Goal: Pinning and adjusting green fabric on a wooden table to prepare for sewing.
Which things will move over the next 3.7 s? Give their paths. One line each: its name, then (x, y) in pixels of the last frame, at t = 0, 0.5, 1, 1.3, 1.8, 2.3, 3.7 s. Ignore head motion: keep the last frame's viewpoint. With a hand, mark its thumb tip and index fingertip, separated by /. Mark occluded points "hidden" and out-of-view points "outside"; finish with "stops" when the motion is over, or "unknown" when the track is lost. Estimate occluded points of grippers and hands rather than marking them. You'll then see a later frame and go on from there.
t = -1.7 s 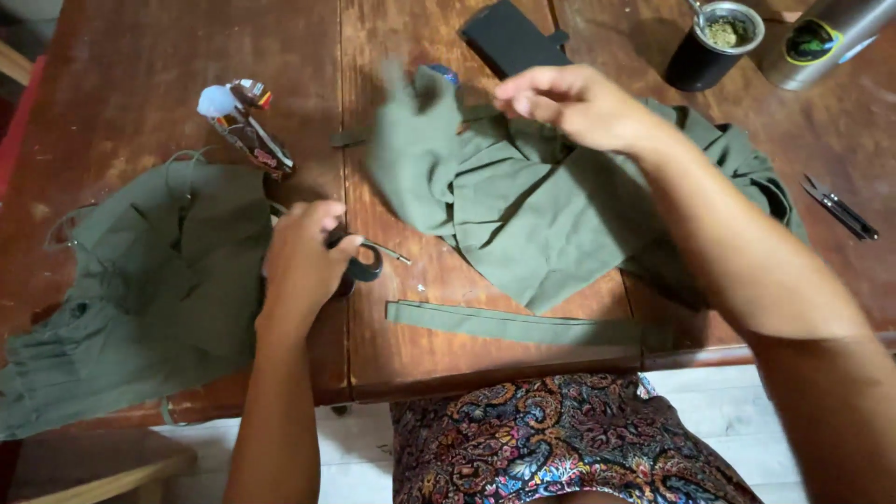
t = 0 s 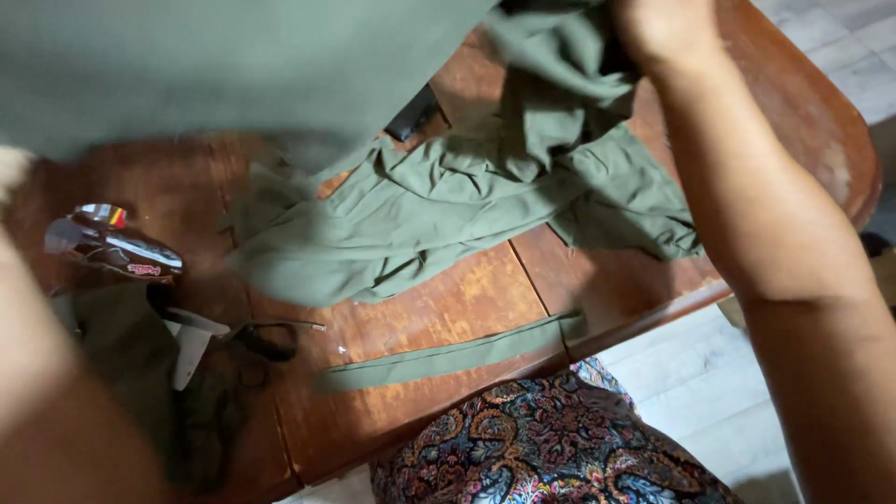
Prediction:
large green fabric piece: (462, 140) (394, 199) (401, 200) (428, 192) (427, 194) (401, 179) (438, 185)
right hand: outside/(529, 24) (444, 185)/(457, 190) (465, 240)/(460, 250) (724, 312)/(723, 299) (639, 225)/(631, 143) outside/(690, 6) (431, 67)/(418, 41)

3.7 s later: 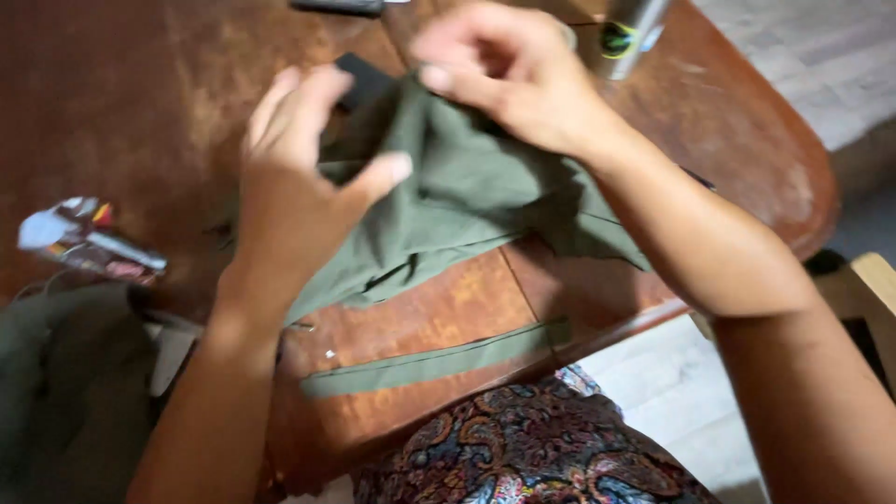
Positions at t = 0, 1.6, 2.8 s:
large green fabric piece: (441, 182) (386, 181) (328, 193)
right hand: (440, 71)/(428, 47) (440, 75)/(439, 66) (320, 138)/(320, 116)

